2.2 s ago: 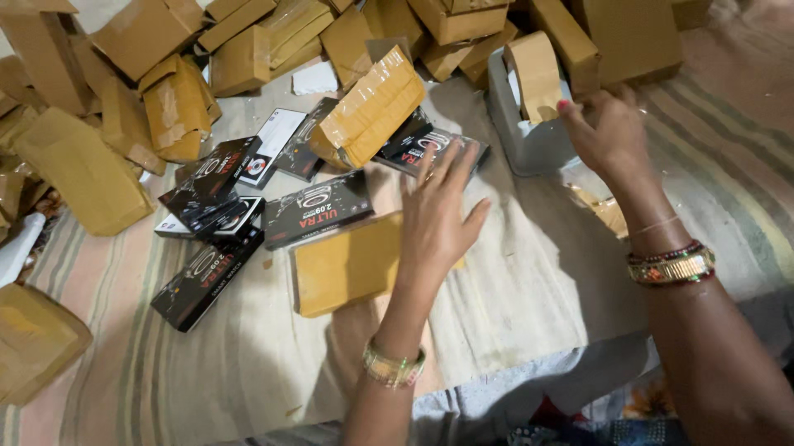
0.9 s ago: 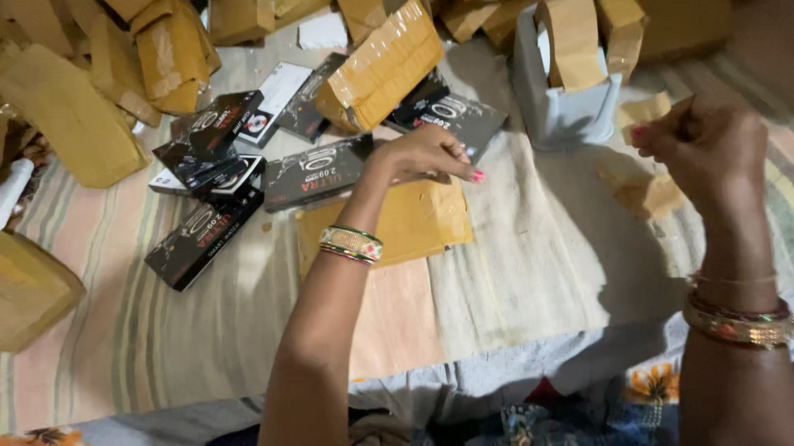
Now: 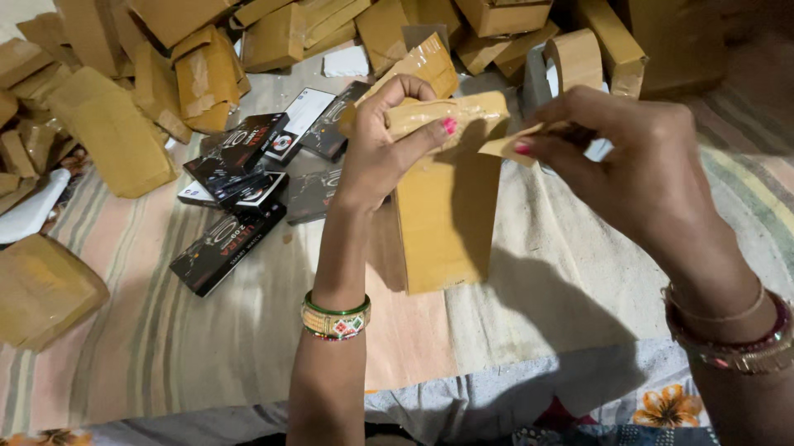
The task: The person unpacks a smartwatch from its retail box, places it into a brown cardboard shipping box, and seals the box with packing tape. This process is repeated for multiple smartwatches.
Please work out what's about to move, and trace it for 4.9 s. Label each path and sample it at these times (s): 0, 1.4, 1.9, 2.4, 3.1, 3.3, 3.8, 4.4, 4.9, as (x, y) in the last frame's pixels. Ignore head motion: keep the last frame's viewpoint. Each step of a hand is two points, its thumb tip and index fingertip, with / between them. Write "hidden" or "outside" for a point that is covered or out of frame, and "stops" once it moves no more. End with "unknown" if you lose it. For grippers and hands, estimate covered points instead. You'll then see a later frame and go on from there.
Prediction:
brown cardboard shipping box: (449, 196) (428, 234) (423, 231) (430, 242) (423, 240) (424, 240) (425, 239) (425, 227) (426, 190)
strip of brown packing tape: (511, 144) (457, 158) (438, 155) (421, 174) hidden hidden hidden hidden hidden
left hand: (448, 125)/(437, 107) (432, 167)/(422, 165) (397, 145)/(405, 179) (448, 197)/(433, 178) (375, 147)/(403, 163) (345, 158)/(400, 151) (425, 172)/(415, 173) (333, 151)/(410, 151) (484, 220)/(360, 173)
right hand: (521, 142)/(536, 126) (456, 173)/(457, 157) (488, 125)/(464, 134) (440, 166)/(433, 147) (442, 161)/(464, 170) (458, 133)/(463, 154) (446, 173)/(452, 166) (468, 118)/(466, 159) (470, 245)/(456, 201)

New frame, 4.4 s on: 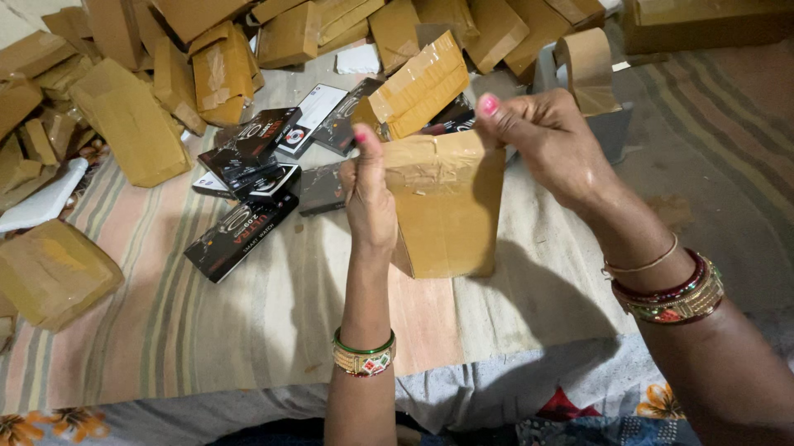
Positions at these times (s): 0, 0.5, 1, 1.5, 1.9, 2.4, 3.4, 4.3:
brown cardboard shipping box: (447, 206) (441, 178) (448, 212) (441, 201) (438, 198) (435, 199) (434, 200) (443, 202)
left hand: (356, 137)/(428, 141) (500, 205)/(382, 158) (440, 187)/(424, 156) (412, 159)/(412, 147) (412, 161)/(409, 145) (408, 161)/(402, 148) (402, 158)/(398, 145) (400, 157)/(393, 143)
right hand: (486, 109)/(482, 150) (482, 236)/(469, 193) (521, 163)/(517, 141) (523, 114)/(497, 137) (501, 141)/(489, 143) (487, 130)/(482, 139) (475, 165)/(464, 146) (486, 142)/(472, 126)

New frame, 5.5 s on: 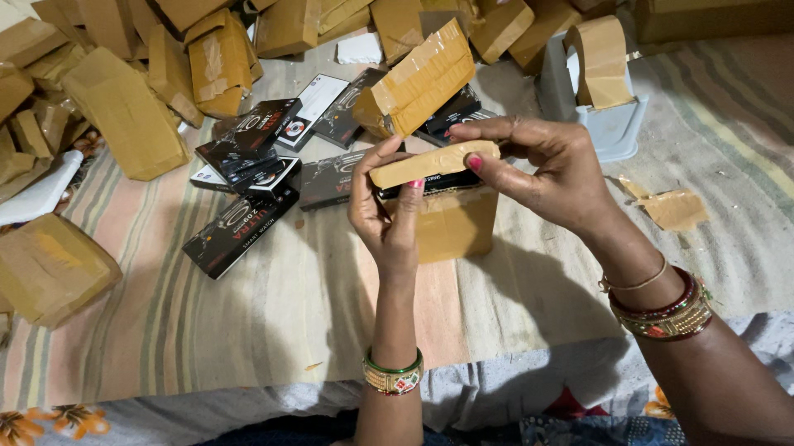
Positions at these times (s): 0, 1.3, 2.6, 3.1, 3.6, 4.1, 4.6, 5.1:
left hand: (417, 177)/(390, 142) (415, 192)/(399, 163) (414, 205)/(393, 164) (410, 203)/(367, 144) (413, 192)/(369, 136) (405, 187)/(402, 158) (419, 185)/(411, 172) (456, 196)/(436, 180)
right hand: (474, 163)/(462, 131) (467, 192)/(469, 170) (457, 180)/(464, 162) (421, 178)/(416, 155) (419, 173)/(432, 163) (439, 184)/(414, 170) (463, 175)/(467, 151) (466, 180)/(457, 161)

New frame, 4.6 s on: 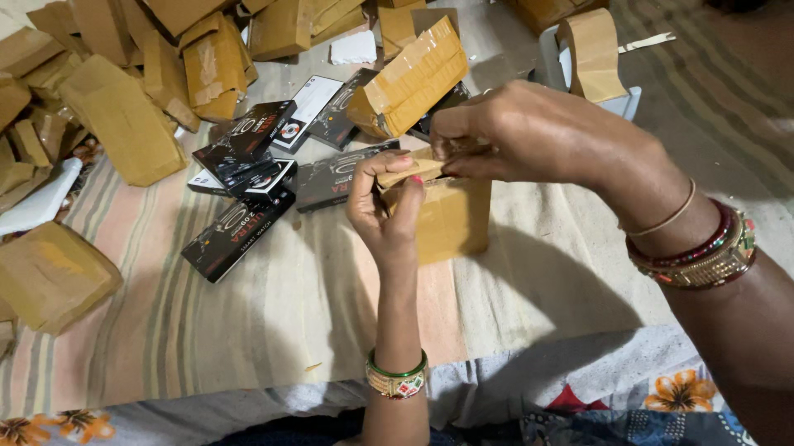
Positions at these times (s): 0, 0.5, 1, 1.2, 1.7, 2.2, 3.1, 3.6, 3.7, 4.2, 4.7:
brown cardboard shipping box: (443, 211) (443, 203) (453, 207) (457, 205) (455, 210) (449, 213) (437, 192) (467, 201) (482, 206) (505, 235) (507, 238)
left hand: (413, 181)/(404, 168) (450, 192)/(429, 177) (441, 178)/(432, 176) (453, 192)/(445, 178) (443, 195)/(418, 193) (436, 197)/(410, 197) (430, 170)/(412, 161) (435, 126)/(428, 123) (454, 118)/(449, 117) (498, 165)/(495, 161) (487, 162)/(493, 160)
right hand: (457, 170)/(460, 146) (460, 176)/(450, 156) (476, 173)/(455, 156) (477, 170)/(464, 146) (458, 168)/(468, 151) (440, 187)/(448, 163) (438, 169)/(431, 147) (463, 124)/(456, 108) (480, 120)/(476, 108) (518, 158)/(511, 163) (517, 156)/(516, 161)

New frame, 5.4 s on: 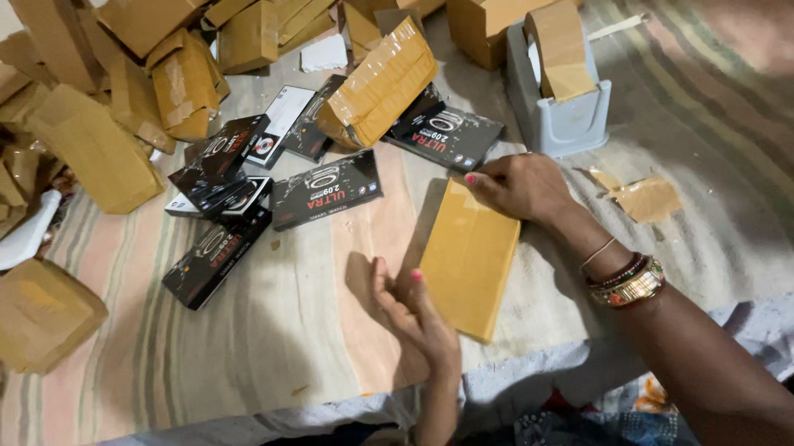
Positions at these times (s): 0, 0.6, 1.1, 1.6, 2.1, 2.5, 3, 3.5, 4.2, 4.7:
brown cardboard shipping box: (466, 258) (445, 240) (564, 162) (728, 54) (671, 46) hidden hidden hidden hidden hidden
open cardboard box with taped flap: (378, 84) (378, 84) (378, 84) (378, 84) (364, 73) (376, 67) (292, 74) stops
black smartwatch box lid: (417, 108) (417, 108) (417, 108) (417, 108) (417, 108) (417, 108) (417, 108) (404, 100) (361, 126) (422, 131)
black smartwatch retail box: (449, 136) (449, 136) (449, 136) (449, 136) (449, 136) (449, 136) (427, 142) (431, 138) (418, 117) (324, 67)
left hand: (415, 274)/(380, 261) (366, 251)/(358, 223) (357, 254)/(355, 231) (393, 225)/(378, 213) (379, 110)/(329, 100) (374, 106)/(363, 101) (344, 102)/(283, 91) (400, 108)/(370, 103) (339, 138)/(344, 137) (426, 160)/(413, 150)
right hand: (474, 183)/(484, 184) (480, 183)/(483, 171) (731, 115)/(737, 75) (710, 73)/(721, 59) (430, 92)/(425, 94) (434, 113)/(432, 107) (429, 125)/(431, 103) (427, 134)/(438, 111) (481, 181)/(481, 119) (420, 135)/(421, 97)

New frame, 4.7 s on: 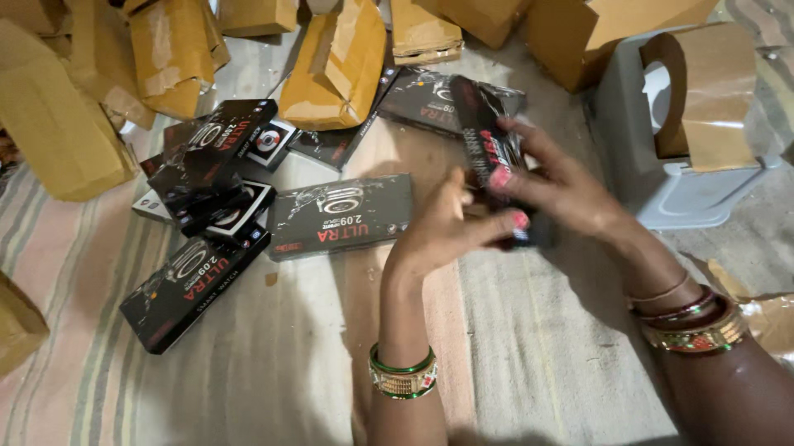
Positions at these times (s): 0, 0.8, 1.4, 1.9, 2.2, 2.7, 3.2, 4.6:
black smartwatch box lid: (494, 159) (510, 166) (576, 122) (545, 164) (543, 145) (558, 140) stops
white plastic watch tray: hidden (488, 176) (461, 172) (459, 148) (431, 127) (478, 143) (372, 132) (324, 158)
white paper leaflet: hidden hidden (477, 162) (481, 83) stops
smartwatch body: hidden hidden (426, 136) (431, 106) (398, 83) (483, 115) (557, 142) (557, 142)
white charging cable: hidden hidden (444, 180) (448, 144) (422, 130) (457, 183) (486, 228) (486, 228)
long black watch strap: hidden hidden hidden (481, 147) (455, 119) (463, 169) (470, 208) (367, 156)
short black watch strap: hidden hidden hidden (469, 138) (443, 112) (453, 147) (461, 178) (445, 175)
left hand: (513, 219)/(485, 189) (464, 165)/(458, 132) (403, 155)/(439, 131) (437, 172)/(450, 145) (405, 195)/(421, 103) (497, 217)/(443, 120) (405, 192)/(407, 138) (315, 180)/(341, 127)
right hand: (505, 177)/(509, 118) (521, 174)/(512, 126) (575, 145)/(579, 84) (522, 198)/(548, 137) (518, 170)/(540, 121) (524, 165)/(529, 135) (511, 188)/(492, 171) (491, 203)/(455, 172)

